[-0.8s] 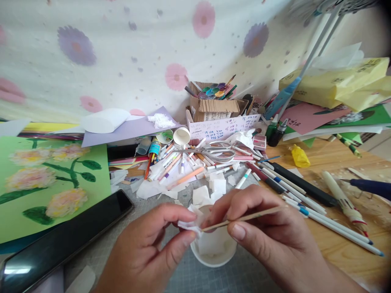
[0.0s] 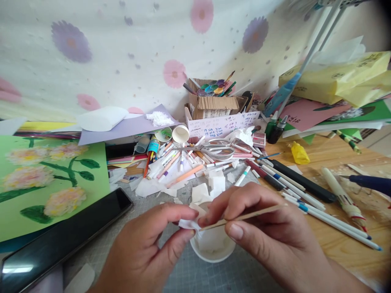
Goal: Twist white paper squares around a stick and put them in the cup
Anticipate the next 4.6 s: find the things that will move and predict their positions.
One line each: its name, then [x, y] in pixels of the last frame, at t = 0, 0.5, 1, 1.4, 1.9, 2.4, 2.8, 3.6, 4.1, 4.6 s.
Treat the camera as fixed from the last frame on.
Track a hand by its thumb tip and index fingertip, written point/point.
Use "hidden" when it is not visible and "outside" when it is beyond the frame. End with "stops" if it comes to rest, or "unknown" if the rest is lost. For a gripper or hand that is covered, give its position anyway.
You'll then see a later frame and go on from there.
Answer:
thin wooden stick: [242, 217] [241, 220] [242, 219] [242, 219] [242, 218] [242, 218] [247, 238] [242, 216] [243, 225] [246, 204]
white paper square: [190, 225] [190, 225] [191, 225] [192, 224] [193, 226] [193, 218] [192, 217] [193, 214] [191, 217] [194, 218]
left hand: [189, 227]/[197, 218] [188, 228]/[196, 219] [189, 228]/[197, 217] [189, 228]/[197, 217] [192, 224]/[196, 215] [194, 226]/[182, 234] [192, 223]/[181, 217] [184, 215]/[189, 227] [185, 213]/[187, 228] [181, 220]/[181, 239]
right hand: [220, 228]/[228, 228] [223, 228]/[230, 231] [221, 228]/[229, 231] [219, 229]/[227, 232] [221, 229]/[229, 232] [218, 229]/[227, 229] [217, 243]/[217, 257] [220, 222]/[225, 228] [218, 232]/[221, 243] [232, 207]/[238, 206]

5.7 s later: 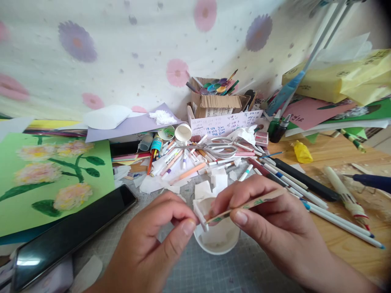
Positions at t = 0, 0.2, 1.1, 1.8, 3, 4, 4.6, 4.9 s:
thin wooden stick: [246, 206] [246, 218] [246, 210] [243, 219] [245, 212] stops
white paper square: [200, 216] [198, 219] [199, 217] [198, 219] [201, 226] [204, 229] stops
left hand: [191, 219]/[199, 235] [193, 220]/[197, 240] [193, 217]/[191, 238] [193, 217]/[193, 237] [187, 228]/[193, 250] [197, 229]/[198, 245] [191, 229]/[202, 246] [192, 230]/[202, 250]
right hand: [227, 215]/[234, 212] [221, 227]/[227, 234] [224, 218]/[232, 215] [220, 227]/[224, 236] [226, 223]/[231, 217] [236, 225]/[235, 221] [233, 224]/[234, 220] [230, 224]/[234, 223]

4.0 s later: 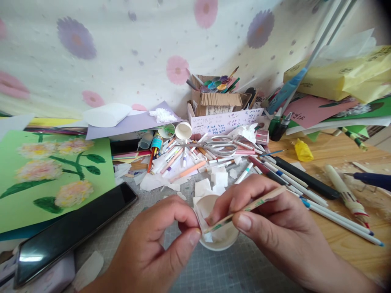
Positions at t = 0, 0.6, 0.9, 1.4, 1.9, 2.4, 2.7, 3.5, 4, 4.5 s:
left hand: [197, 225]/[198, 241] [190, 225]/[201, 241] [192, 226]/[201, 245] [195, 228]/[199, 243] [196, 226]/[198, 247] [197, 226]/[197, 247] [197, 226]/[199, 247] [194, 226]/[201, 247] [199, 227]/[198, 243] [202, 232]/[199, 244]
right hand: [235, 220]/[234, 217] [232, 219]/[234, 215] [229, 220]/[234, 218] [228, 219]/[234, 217] [229, 221]/[234, 221] [231, 224]/[236, 224] [229, 222]/[236, 221] [228, 221]/[235, 221] [225, 231]/[232, 224] [227, 228]/[234, 221]

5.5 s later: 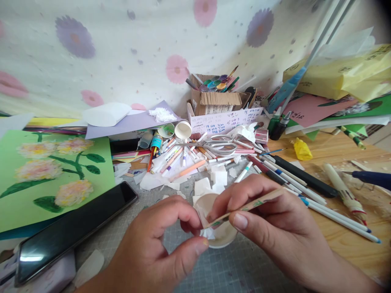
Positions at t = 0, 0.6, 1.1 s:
left hand: [204, 235]/[199, 240] [202, 231]/[200, 243] [197, 226]/[199, 244]

